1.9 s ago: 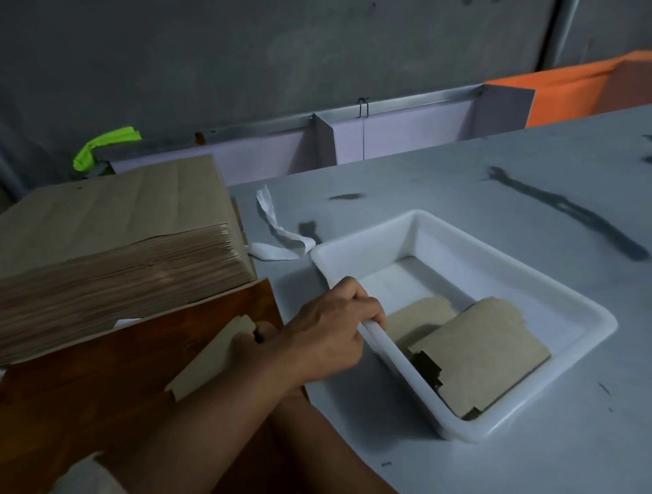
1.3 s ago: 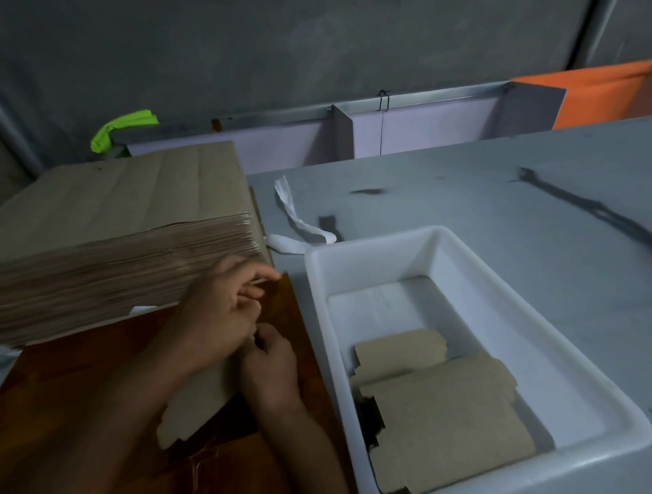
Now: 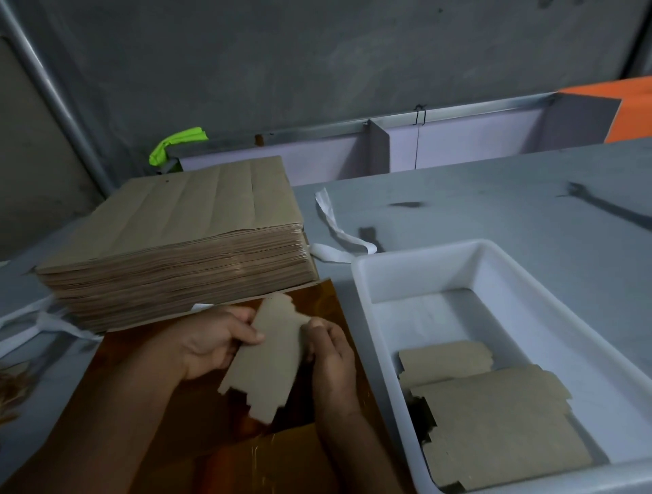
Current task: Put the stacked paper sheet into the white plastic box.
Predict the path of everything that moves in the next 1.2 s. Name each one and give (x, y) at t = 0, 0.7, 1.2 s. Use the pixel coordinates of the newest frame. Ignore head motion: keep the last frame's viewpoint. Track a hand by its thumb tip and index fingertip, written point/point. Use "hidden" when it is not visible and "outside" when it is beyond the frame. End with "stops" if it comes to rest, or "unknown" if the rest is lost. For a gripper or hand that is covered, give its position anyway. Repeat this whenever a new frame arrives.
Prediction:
small die-cut brown paper stack: (267, 356) (245, 351) (245, 310)
left hand: (262, 344)/(275, 332) (232, 320)/(247, 311) (223, 322)/(233, 292)
right hand: (304, 320)/(297, 327) (279, 355)/(277, 348) (293, 342)/(276, 347)

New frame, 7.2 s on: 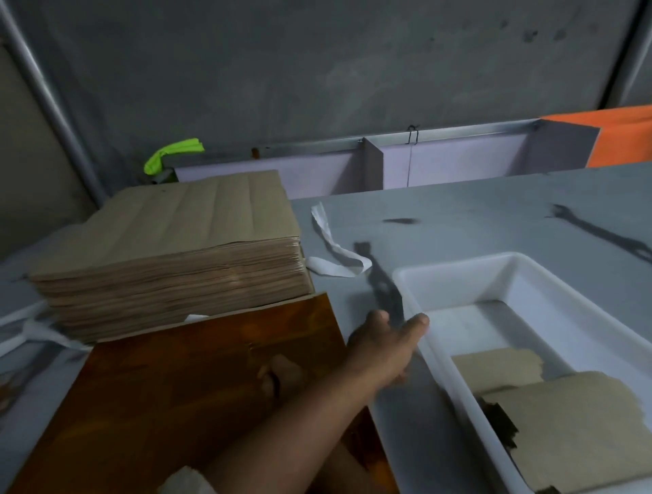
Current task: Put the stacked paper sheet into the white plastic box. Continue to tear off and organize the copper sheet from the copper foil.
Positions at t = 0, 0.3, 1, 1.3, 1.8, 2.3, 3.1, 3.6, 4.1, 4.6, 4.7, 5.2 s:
large copper foil sheet: (199, 397) (199, 397) (199, 397) (199, 397) (199, 397) (197, 424) (196, 421) (195, 427) stops

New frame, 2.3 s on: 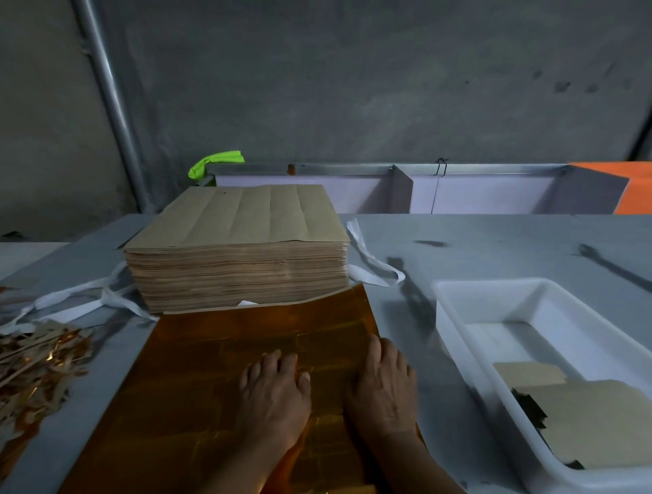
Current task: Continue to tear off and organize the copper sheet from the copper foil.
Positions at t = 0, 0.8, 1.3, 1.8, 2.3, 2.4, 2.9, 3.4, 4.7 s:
left hand: (308, 367)/(295, 346) (308, 366)/(295, 346) (307, 366)/(296, 347) (308, 366)/(295, 346) (307, 365)/(292, 344) (307, 364)/(292, 344) (307, 364)/(289, 340) (313, 365)/(292, 342) (338, 377)/(293, 327)
right hand: (350, 360)/(365, 334) (346, 362)/(363, 329) (351, 353)/(366, 324) (380, 337)/(390, 319) (378, 327)/(377, 322) (379, 324)/(374, 324) (364, 334)/(370, 340) (371, 344)/(376, 350) (376, 339)/(376, 346)

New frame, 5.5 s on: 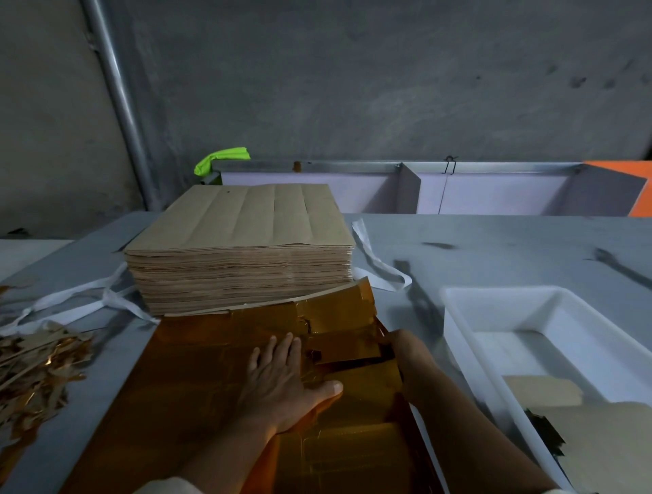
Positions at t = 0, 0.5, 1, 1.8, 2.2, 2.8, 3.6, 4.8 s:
left hand: (341, 386)/(296, 332) (340, 377)/(297, 332) (314, 331)/(310, 338) (301, 334)/(301, 340) (302, 331)/(297, 341) (300, 330)/(296, 340) (297, 333)/(296, 337) (310, 329)/(305, 340)
right hand: (384, 344)/(379, 349) (379, 339)/(377, 341) (378, 339)/(377, 343) (382, 335)/(373, 349) (381, 335)/(373, 351) (389, 302)/(376, 331) (367, 344)/(365, 353) (368, 346)/(365, 341)

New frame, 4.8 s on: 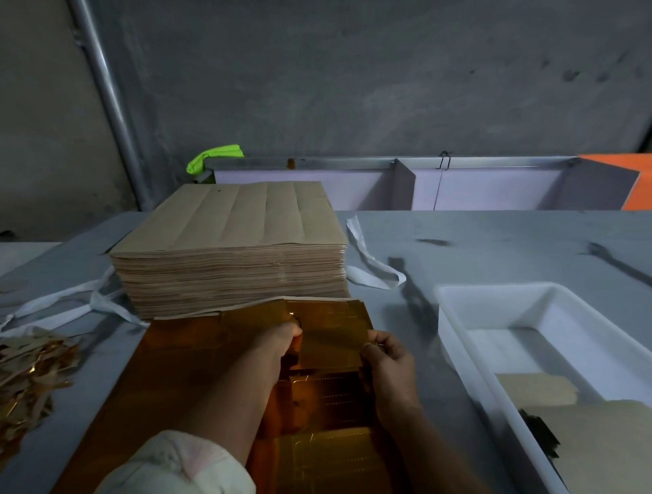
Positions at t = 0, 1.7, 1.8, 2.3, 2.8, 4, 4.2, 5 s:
large copper foil sheet: (234, 402) (248, 361) stops
die-cut copper foil piece: (331, 349) (333, 311) (335, 299) (377, 320) (420, 342) stops
left hand: (303, 330)/(298, 342) (330, 323)/(318, 315) (331, 309)/(321, 302) unknown
right hand: (362, 347)/(358, 342) (363, 344)/(359, 332) (356, 351)/(343, 347) unknown

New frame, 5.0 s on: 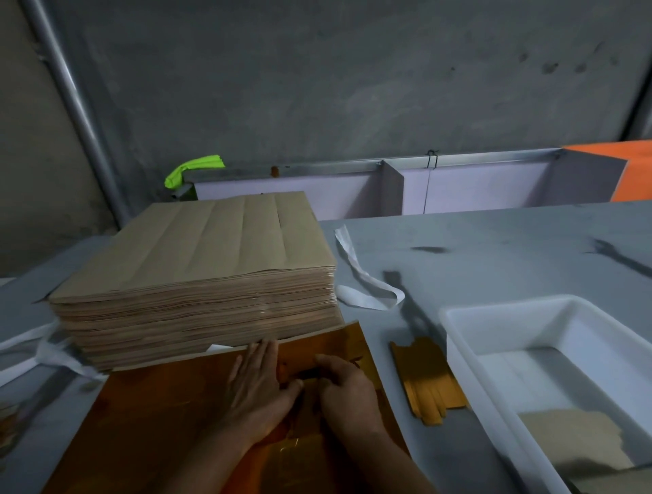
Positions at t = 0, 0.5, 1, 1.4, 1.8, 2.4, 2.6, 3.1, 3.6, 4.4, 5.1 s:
die-cut copper foil piece: (318, 356) (318, 356) (323, 354) (322, 353) (319, 353) (309, 358) (308, 355) (308, 362) (298, 355) (288, 345) (309, 337)
left hand: (299, 369)/(271, 328) (286, 366)/(273, 335) (286, 366)/(276, 336) (290, 365)/(277, 334) (274, 326)/(283, 353) (280, 360)/(286, 361) (272, 360)/(279, 363) (276, 362)/(262, 350) (257, 361)/(253, 360) (258, 360)/(262, 364) (277, 363)/(281, 362)
right hand: (317, 380)/(313, 348) (315, 376)/(299, 358) (327, 360)/(315, 362) (340, 366)/(326, 364) (335, 364)/(323, 363) (349, 352)/(338, 341) (371, 336)/(362, 331) (363, 333)/(354, 353) (371, 332)/(358, 355) (310, 384)/(334, 342) (306, 389)/(320, 361)

